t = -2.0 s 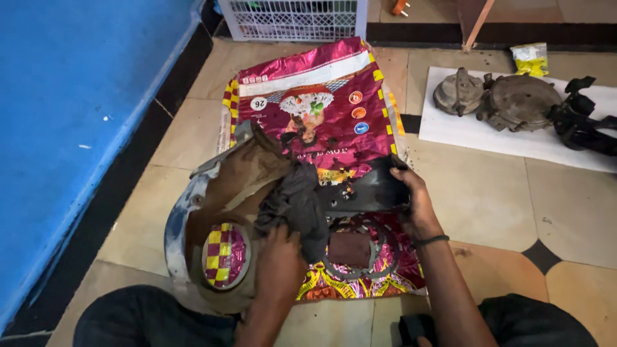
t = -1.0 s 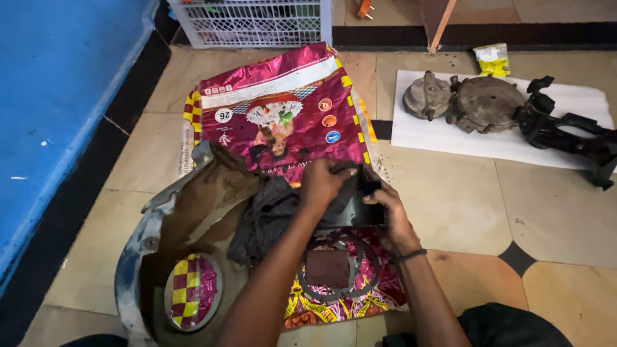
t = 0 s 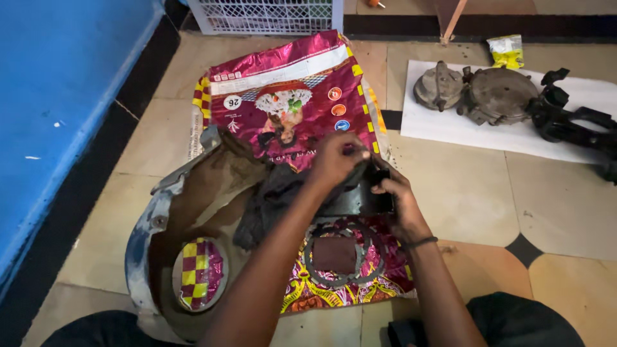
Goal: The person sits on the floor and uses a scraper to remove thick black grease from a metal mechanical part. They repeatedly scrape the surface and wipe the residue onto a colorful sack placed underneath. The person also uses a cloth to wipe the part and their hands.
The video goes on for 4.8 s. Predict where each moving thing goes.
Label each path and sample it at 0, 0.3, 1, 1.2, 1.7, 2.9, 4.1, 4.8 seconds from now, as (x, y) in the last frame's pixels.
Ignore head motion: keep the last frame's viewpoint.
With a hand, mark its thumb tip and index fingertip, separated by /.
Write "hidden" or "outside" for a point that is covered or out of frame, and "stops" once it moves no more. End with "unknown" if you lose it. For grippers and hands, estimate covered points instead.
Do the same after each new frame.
dark grey cloth: (280, 200) (279, 196) (277, 199) (286, 201) (283, 203) (282, 197) (310, 201) (292, 199)
left hand: (365, 155)/(359, 149) (359, 160)/(350, 155) (345, 158)/(341, 154) (364, 169)/(365, 151) (348, 210)/(354, 199) (345, 201)/(354, 194) (347, 181)/(351, 173) (341, 186)/(338, 181)
right hand: (380, 189)/(371, 157) (377, 191)/(368, 156) (375, 180)/(367, 162) (387, 165)/(372, 168) (381, 172)/(368, 171) (384, 167)/(372, 164) (395, 160)/(371, 160) (396, 163)/(369, 159)

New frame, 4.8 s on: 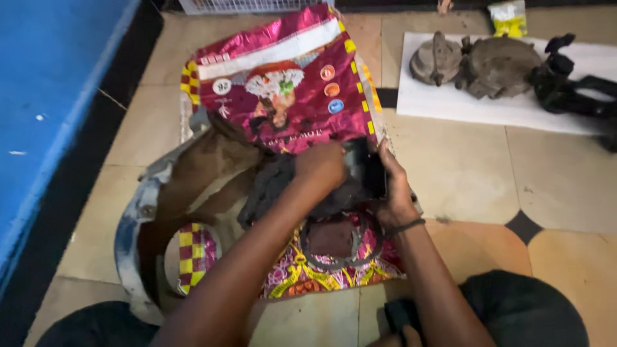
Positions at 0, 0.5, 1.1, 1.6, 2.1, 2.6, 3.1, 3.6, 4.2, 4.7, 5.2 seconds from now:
dark grey cloth: (284, 185) (278, 183) (281, 186) (269, 190) (283, 184) (287, 190) (286, 185) (293, 205) (284, 182) (281, 186) (282, 180)
left hand: (335, 170)/(331, 164) (335, 189)/(333, 182) (347, 188)/(355, 175) (323, 170)/(326, 166) (318, 202)/(323, 195) (367, 187)/(366, 174) (351, 200)/(357, 195) (319, 179)/(320, 171) (335, 206)/(352, 193) (332, 177)/(340, 164) (317, 214)/(332, 205)

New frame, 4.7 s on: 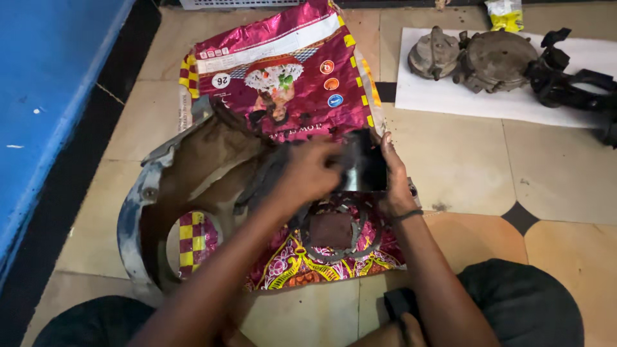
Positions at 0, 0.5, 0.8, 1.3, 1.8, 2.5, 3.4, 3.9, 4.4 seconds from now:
dark grey cloth: (284, 175) (285, 171) (300, 169) (295, 179) (285, 172) (280, 178) (272, 178) (291, 180) (271, 183)
left hand: (335, 167)/(343, 154) (320, 203)/(334, 195) (300, 180)/(305, 170) (370, 197)/(375, 188) (352, 193)/(352, 186) (354, 175)/(358, 159) (320, 159)/(314, 154) (360, 161)/(355, 150) (315, 159)/(315, 143)

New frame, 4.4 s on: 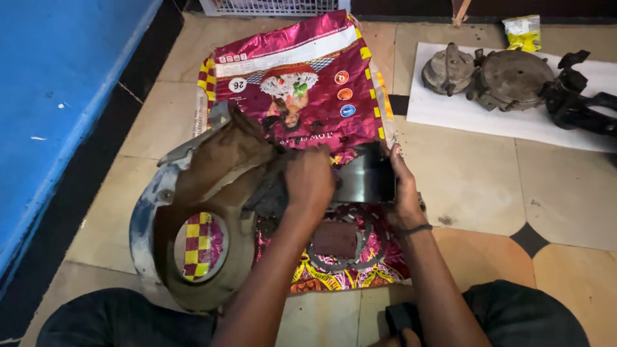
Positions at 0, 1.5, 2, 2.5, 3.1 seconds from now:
dark grey cloth: (277, 188) (302, 187) (291, 181) (291, 182) (284, 185)
left hand: (322, 167)/(322, 151) (393, 192)/(397, 178) (363, 154)/(365, 140) (369, 149)/(363, 142) (331, 139)/(325, 138)
right hand: (399, 145)/(372, 139) (403, 148)/(373, 153) (400, 148)/(367, 141) stops

